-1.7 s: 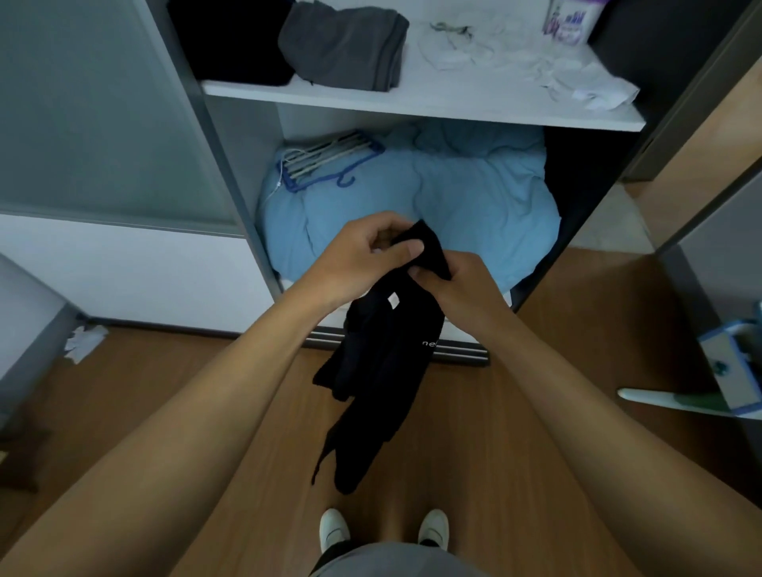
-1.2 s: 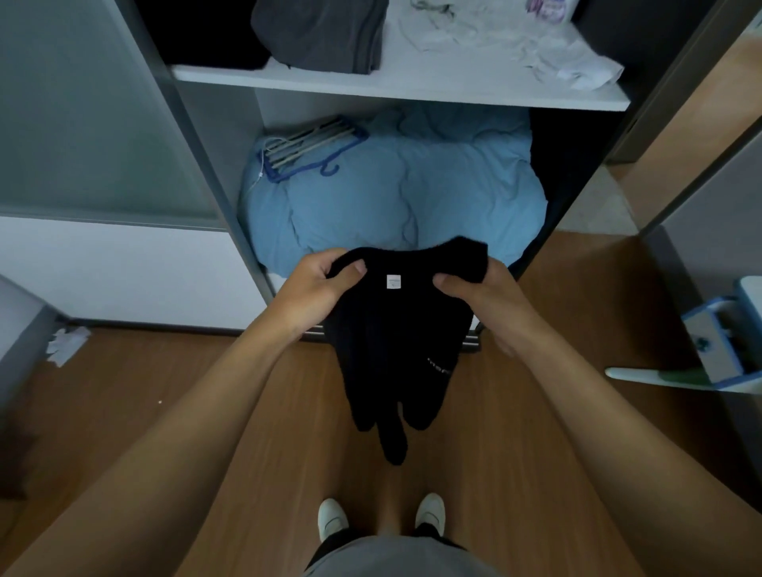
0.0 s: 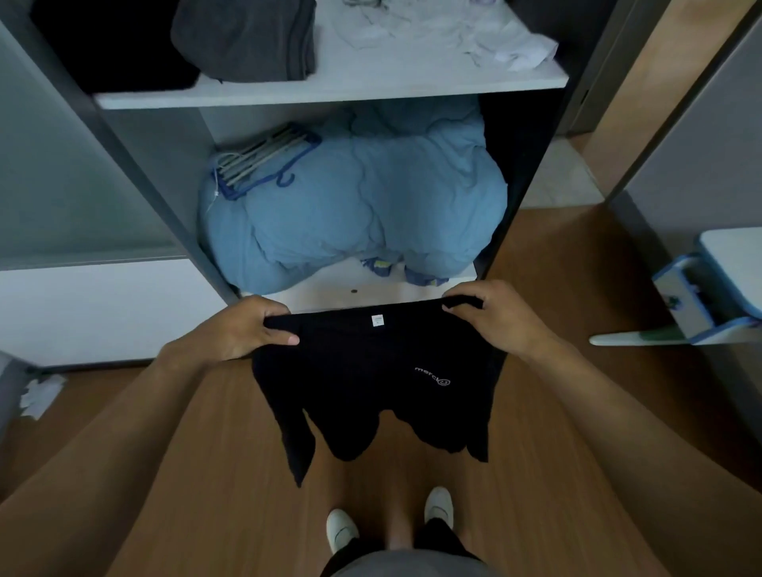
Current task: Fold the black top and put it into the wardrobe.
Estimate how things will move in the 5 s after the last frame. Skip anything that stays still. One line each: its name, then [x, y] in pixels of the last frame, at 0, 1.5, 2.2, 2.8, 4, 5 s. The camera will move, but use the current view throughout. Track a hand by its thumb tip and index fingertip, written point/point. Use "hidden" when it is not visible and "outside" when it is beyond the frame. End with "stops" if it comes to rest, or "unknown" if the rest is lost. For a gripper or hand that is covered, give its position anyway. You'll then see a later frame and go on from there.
black top: [381, 369] [381, 392] [370, 407] [393, 397] [378, 405] [349, 393]
left hand: [301, 341]/[289, 341] [377, 327]/[369, 347] [381, 347]/[379, 343] [355, 353]/[344, 376] [304, 404]/[310, 417] [232, 383]/[249, 384]
right hand: [446, 308]/[437, 306] [385, 334]/[371, 329] [382, 344]/[393, 340] [394, 339]/[396, 328] [344, 364]/[356, 373] [364, 370]/[373, 378]

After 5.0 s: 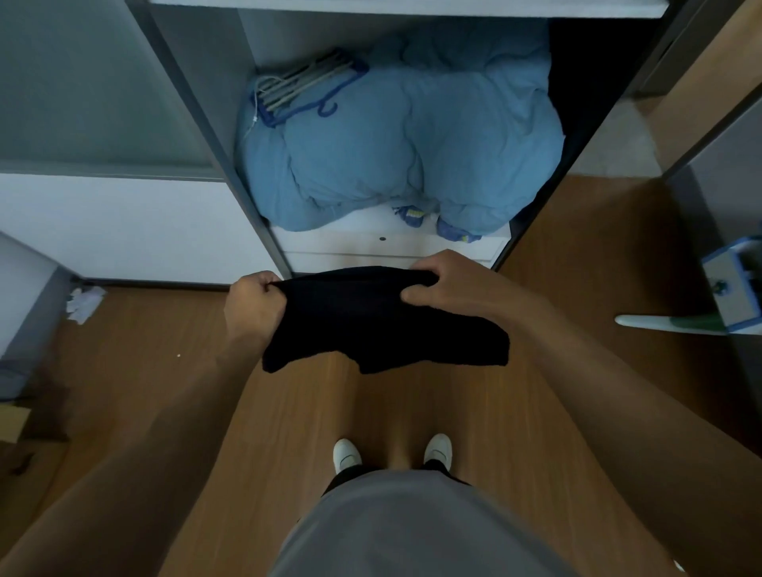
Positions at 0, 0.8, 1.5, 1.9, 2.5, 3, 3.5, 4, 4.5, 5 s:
black top: [381, 319] [405, 350] [421, 332] [437, 307] [406, 297] [419, 293] [399, 324] [419, 324] [415, 307] [410, 291]
left hand: [268, 297]/[284, 300] [344, 303]/[342, 310] [392, 284]/[408, 276] [424, 309]/[428, 317] [378, 247]/[392, 255] [397, 219]/[411, 234] [389, 231]/[402, 256] [393, 289]/[392, 289] [387, 252]/[406, 258] [359, 240]/[369, 239]
right hand: [401, 295]/[409, 304] [379, 301]/[407, 309] [384, 290]/[424, 294] [391, 244]/[435, 246] [461, 251]/[455, 253] [452, 267]/[443, 261] [405, 302]/[399, 274] [427, 264]/[428, 272] [449, 247]/[438, 253] [484, 237]/[468, 240]

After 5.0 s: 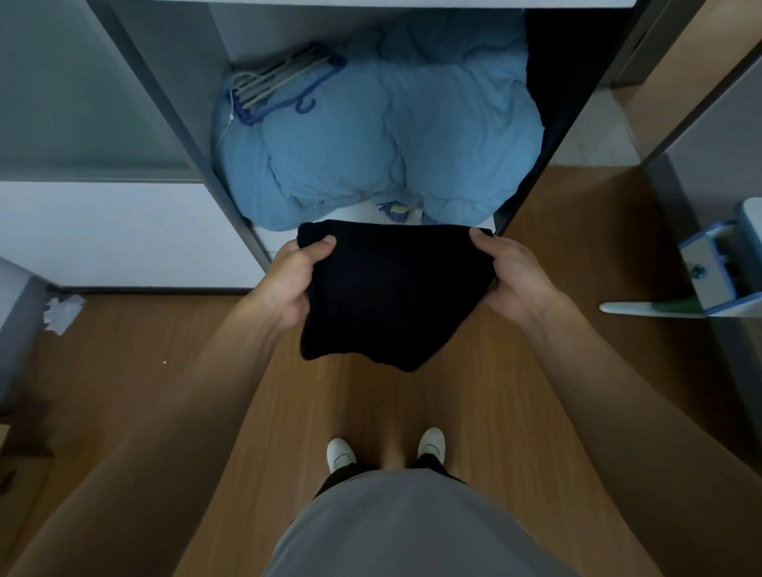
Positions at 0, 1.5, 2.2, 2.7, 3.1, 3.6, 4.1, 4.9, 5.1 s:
black top: [393, 289] [400, 299] [332, 281] [288, 317] [295, 247] [294, 72] outside outside outside
left hand: [339, 239]/[349, 238] [342, 250]/[346, 254] [213, 201]/[290, 228] [248, 268]/[261, 278] [257, 255]/[256, 189] [235, 55]/[250, 48] outside outside outside
right hand: [464, 232]/[449, 235] [431, 246]/[432, 261] [368, 243]/[365, 242] [354, 276]/[348, 271] [352, 204]/[337, 194] [363, 46]/[355, 35] outside outside outside

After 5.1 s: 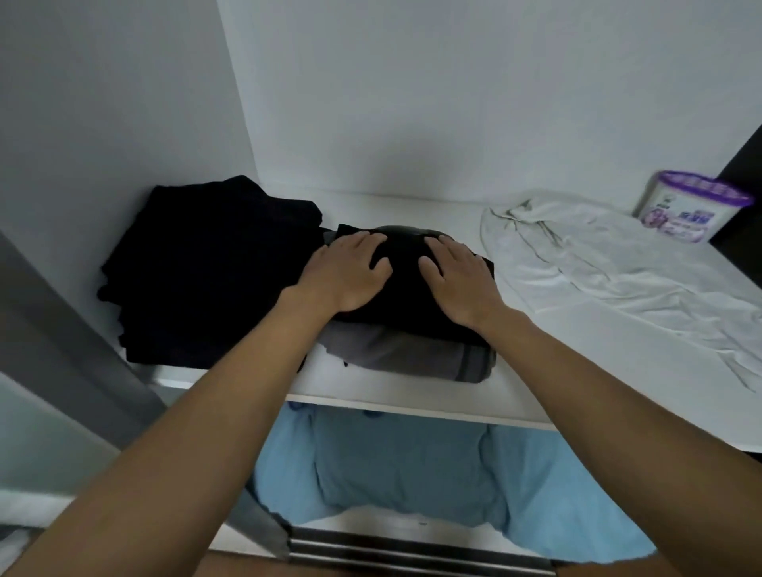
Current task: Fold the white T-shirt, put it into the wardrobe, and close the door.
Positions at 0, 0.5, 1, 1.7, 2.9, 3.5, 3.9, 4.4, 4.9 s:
white T-shirt: [619, 271] [642, 282] [619, 356] [571, 507] outside outside outside outside outside
left hand: [384, 259]/[381, 236] [587, 297]/[595, 289] [674, 289]/[650, 301] outside outside outside outside outside outside
right hand: [426, 258]/[429, 238] [696, 327]/[701, 317] outside outside/[722, 526] outside outside outside outside outside

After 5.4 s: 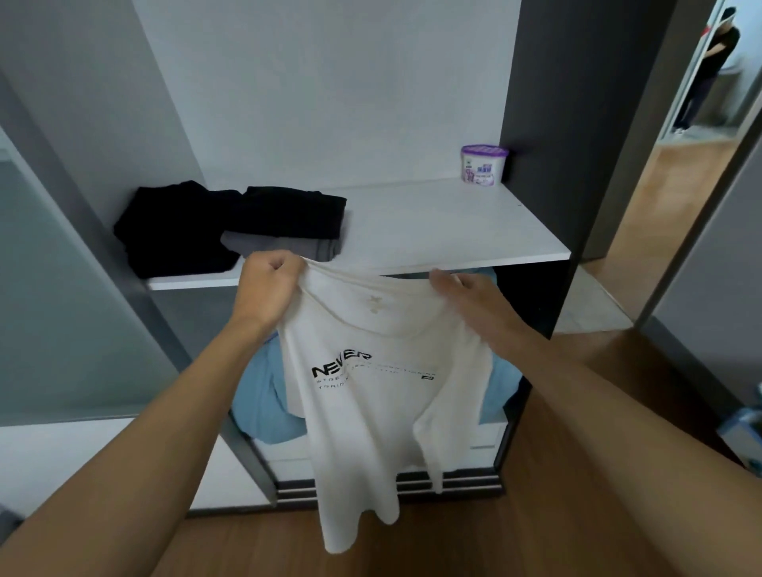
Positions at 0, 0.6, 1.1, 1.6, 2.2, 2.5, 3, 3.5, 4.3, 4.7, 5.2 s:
white T-shirt: [375, 387] [377, 436] [384, 439] [364, 470] [353, 526] [373, 530] [412, 540] [442, 516] [428, 558] [405, 574] [396, 556]
left hand: [299, 265]/[287, 281] [328, 377]/[323, 377] [329, 366]/[307, 394] [313, 415]/[298, 431] [274, 459]/[268, 486] [318, 480]/[304, 516] [396, 485]/[394, 511] [443, 481]/[440, 493] [432, 514]/[443, 504] [403, 526]/[400, 520] [403, 543]/[394, 536]
right hand: [432, 276]/[444, 301] [437, 349]/[463, 361] [432, 401]/[450, 426] [421, 406]/[418, 429] [422, 469]/[436, 496] [456, 481]/[451, 498] [437, 499]/[438, 503] [449, 516]/[428, 502] [436, 516]/[439, 501] [405, 531]/[411, 520] [400, 521]/[408, 520]

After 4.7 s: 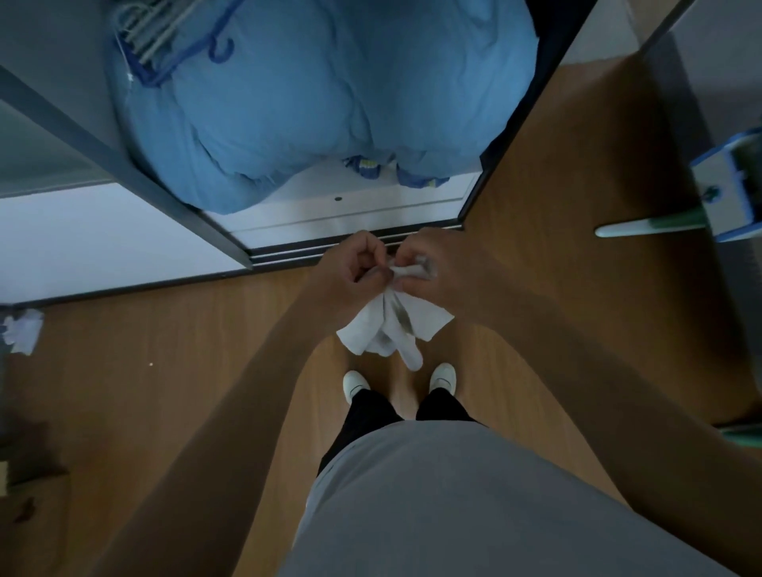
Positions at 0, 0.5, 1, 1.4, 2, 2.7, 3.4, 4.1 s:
white T-shirt: [393, 312] [382, 298] [372, 308] [372, 321] [365, 316] [391, 332] [393, 317] [428, 321]
left hand: [388, 271]/[385, 266] [389, 286]/[377, 281] [327, 296]/[329, 288] [292, 308]/[309, 297] [302, 303]/[313, 297] [304, 295]/[320, 289] [310, 266]/[328, 263] [402, 293]/[407, 282]
right hand: [390, 275]/[396, 265] [386, 267]/[396, 264] [388, 292]/[397, 284] [404, 298]/[380, 280] [423, 287]/[406, 299] [399, 316]/[424, 327] [385, 322]/[405, 323] [394, 256]/[383, 259]

